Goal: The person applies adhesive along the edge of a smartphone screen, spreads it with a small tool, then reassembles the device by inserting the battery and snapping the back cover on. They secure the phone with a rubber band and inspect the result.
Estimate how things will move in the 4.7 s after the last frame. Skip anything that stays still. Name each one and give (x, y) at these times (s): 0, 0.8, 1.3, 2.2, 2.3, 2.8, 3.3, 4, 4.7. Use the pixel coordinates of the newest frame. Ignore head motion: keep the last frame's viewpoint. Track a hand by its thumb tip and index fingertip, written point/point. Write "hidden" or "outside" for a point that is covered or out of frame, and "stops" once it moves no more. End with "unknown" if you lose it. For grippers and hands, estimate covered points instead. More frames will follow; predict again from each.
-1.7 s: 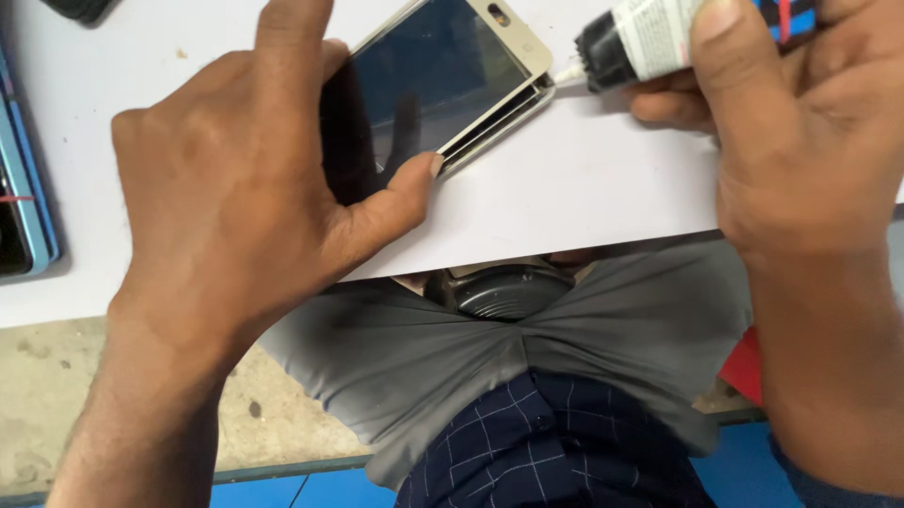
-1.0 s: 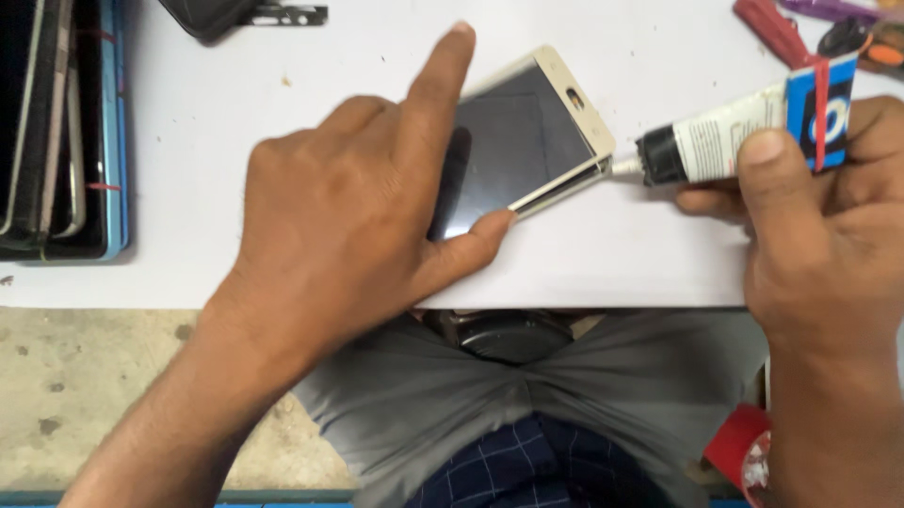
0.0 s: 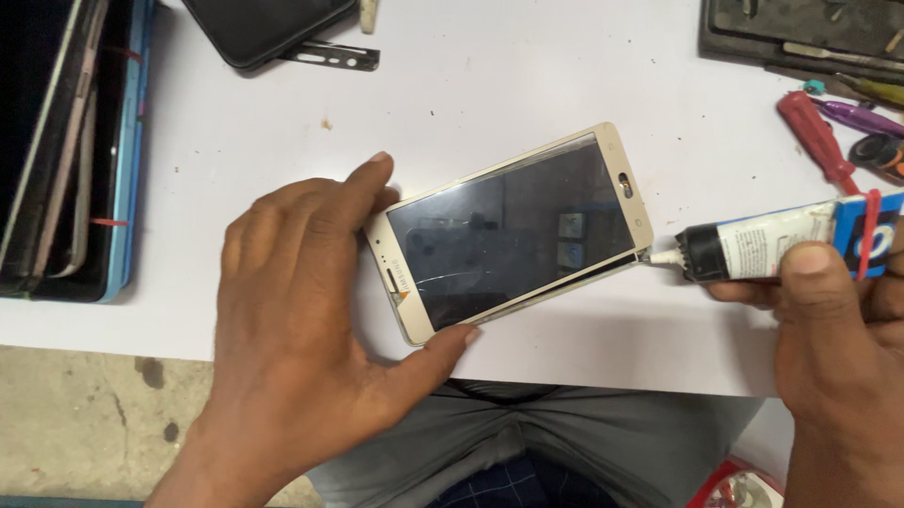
gold Samsung smartphone: (508, 233) (373, 216) (382, 259) (344, 282) (336, 288) (328, 292) (265, 307) (134, 367) (19, 458)
white and blue glue tube: (784, 241) (605, 237) (561, 282) (533, 300) (522, 305) (498, 312) (460, 319) (341, 370) (232, 449)
left hand: (458, 332)/(372, 167) (339, 322)/(241, 171) (355, 339)/(266, 213) (334, 362)/(214, 228) (330, 363)/(209, 229) (323, 370)/(199, 236) (256, 396)/(126, 253) (166, 435)/outside (95, 500)/outside
right hand: (800, 238)/(792, 223) (607, 250)/(643, 241) (564, 280)/(603, 277) (534, 305)/(572, 301) (523, 311)/(564, 305) (494, 311)/(538, 305) (445, 318)/(491, 302) (333, 380)/(378, 365) (217, 470)/(270, 457)

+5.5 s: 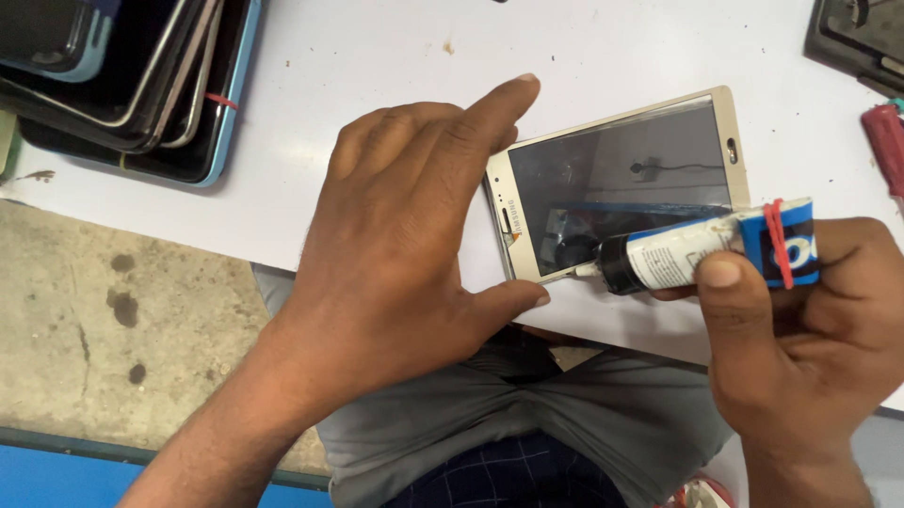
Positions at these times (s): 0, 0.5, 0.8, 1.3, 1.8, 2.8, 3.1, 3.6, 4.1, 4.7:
gold Samsung smartphone: (616, 190) (666, 190) (659, 182) (673, 176) (673, 184) (702, 184) (688, 186) (776, 165) (801, 157) (742, 155)
white and blue glue tube: (702, 253) (730, 254) (729, 255) (728, 252) (751, 263) (758, 266) (762, 264) (873, 238) (887, 233) (814, 232)
left hand: (534, 296)/(524, 83) (568, 305)/(571, 85) (562, 304)/(562, 80) (561, 295)/(576, 73) (553, 291)/(576, 87) (577, 288)/(608, 82) (565, 290)/(594, 91) (625, 280)/(682, 64) (648, 271)/(704, 63) (616, 262)/(661, 59)
right hand: (715, 250)/(751, 264) (748, 256)/(775, 266) (740, 262)/(769, 272) (750, 259)/(783, 266) (766, 268)/(813, 265) (775, 271)/(809, 282) (775, 269)/(817, 274) (891, 237)/outside outside (835, 232)/(867, 240)

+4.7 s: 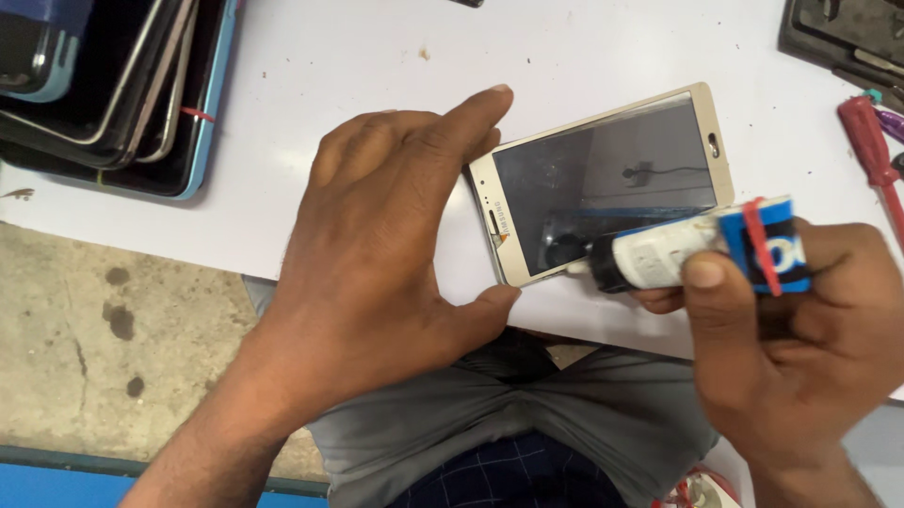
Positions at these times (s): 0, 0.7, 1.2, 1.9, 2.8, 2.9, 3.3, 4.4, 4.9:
gold Samsung smartphone: (600, 185) (756, 153) (794, 136) (803, 137) (864, 121) (859, 119) (853, 117) outside outside
white and blue glue tube: (692, 253) (891, 206) (898, 198) (885, 202) outside outside outside outside outside
left hand: (507, 287)/(498, 96) (620, 269)/(659, 65) (655, 250)/(704, 46) (665, 249)/(715, 48) (716, 237)/(779, 27) (714, 236)/(775, 26) (711, 231)/(768, 22) (769, 222)/(829, 21) (815, 239)/outside
right hand: (706, 254)/(741, 260) outside outside outside outside outside outside outside outside

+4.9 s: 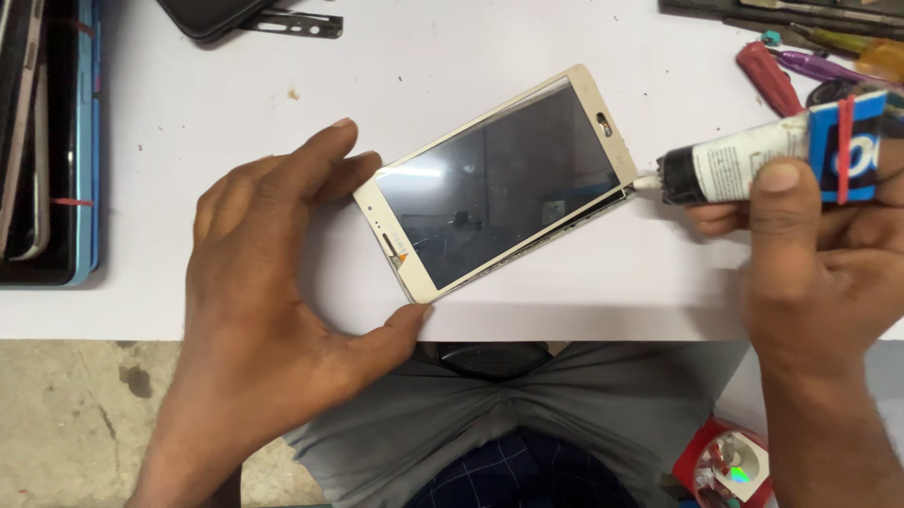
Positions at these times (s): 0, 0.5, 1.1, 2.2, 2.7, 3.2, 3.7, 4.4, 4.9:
gold Samsung smartphone: (496, 185) (540, 187) (655, 213) (544, 214) (526, 204) (532, 201) (538, 199) (549, 188) (557, 181)
white and blue glue tube: (766, 159) (818, 158) (902, 166) (799, 165) (789, 149) stops
red screwdriver: (784, 102) (784, 102) (784, 102) (784, 102) (784, 102) (884, 119) (890, 263) (832, 260) (833, 237)
left hand: (411, 310)/(338, 134) (445, 316)/(377, 124) (656, 290)/(655, 82) (572, 297)/(550, 192) (542, 301)/(526, 193) (556, 290)/(537, 102) (551, 273)/(540, 88) (558, 263)/(545, 69) (567, 258)/(554, 56)
right hand: (774, 163)/(766, 168) (856, 170)/(849, 179) outside (839, 206)/(883, 162) (779, 209)/(777, 190) outside outside/(892, 266) (830, 200)/(804, 208) (839, 183)/(811, 192)

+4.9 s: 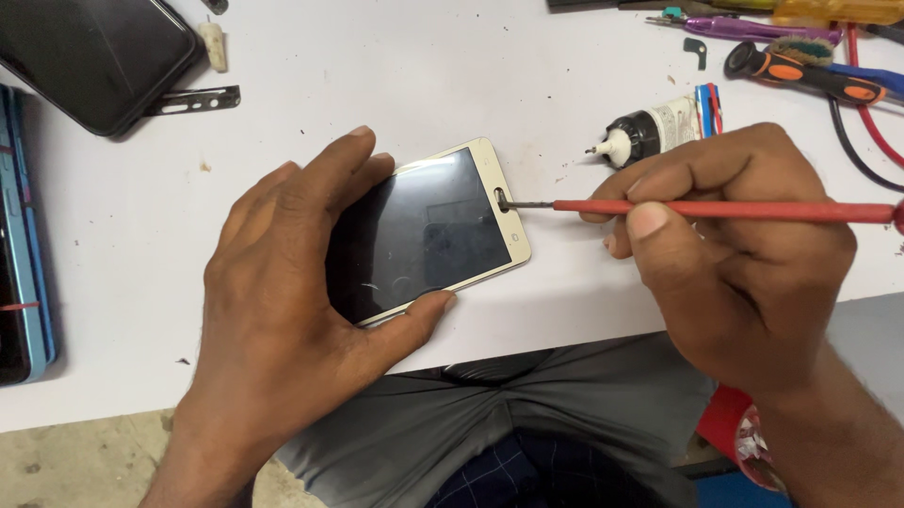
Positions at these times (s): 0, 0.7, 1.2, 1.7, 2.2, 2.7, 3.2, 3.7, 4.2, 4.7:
gold Samsung smartphone: (404, 237) (406, 235) (407, 237) (416, 235) (432, 237) (425, 233) (426, 230) (431, 228) (433, 225) (439, 236)
red screwdriver: (756, 210) (747, 210) (737, 378) (708, 428) (712, 420) (722, 416) (731, 419) (743, 420) (752, 408) (839, 249)
left hand: (445, 297)/(356, 138) (438, 296)/(381, 163) (447, 300)/(368, 150) (416, 310)/(326, 169) (422, 313)/(344, 182) (412, 312)/(339, 181) (413, 313)/(342, 186) (419, 312)/(339, 182) (418, 310)/(345, 176) (436, 314)/(343, 164)
right hand: (650, 202)/(641, 208) (670, 198)/(658, 211) (675, 302)/(706, 315) (605, 335)/(637, 352) (599, 322)/(632, 344) (610, 323)/(643, 334) (613, 326)/(646, 342) (619, 322)/(648, 340) (624, 319)/(661, 327) (734, 217)/(730, 190)

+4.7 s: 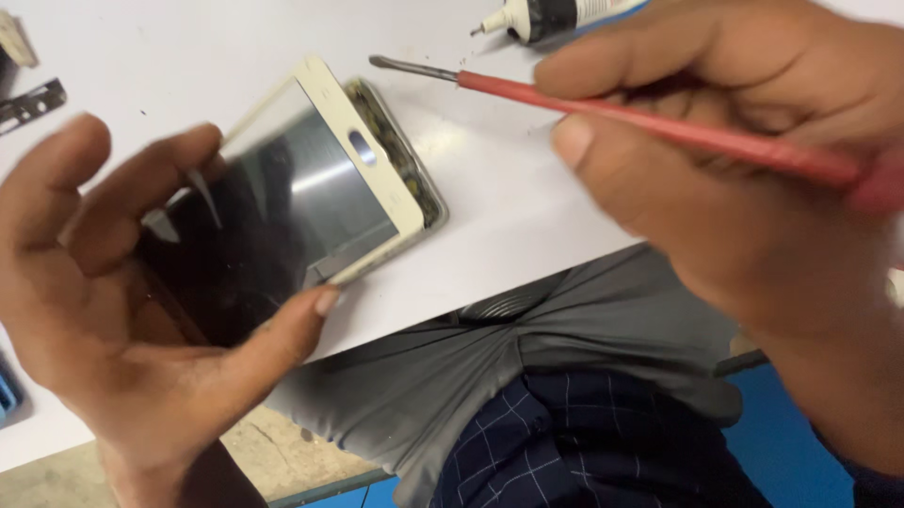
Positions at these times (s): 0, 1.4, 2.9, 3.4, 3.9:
gold Samsung smartphone: (278, 214) (304, 250) (309, 252) (304, 256) (301, 264)
red screwdriver: (671, 130) (609, 27) (562, 7) (638, 38) (662, 394)
small oval home button: hidden hidden (429, 227) (432, 236) (435, 244)
left hand: (321, 290)/(91, 177) (343, 332)/(137, 160) (349, 326)/(138, 165) (346, 328)/(133, 162) (343, 335)/(112, 181)
right hand: (577, 111)/(578, 75) (543, 59)/(558, 127) (527, 19)/(519, 69) (635, 48)/(599, 97) (548, 353)/(590, 333)

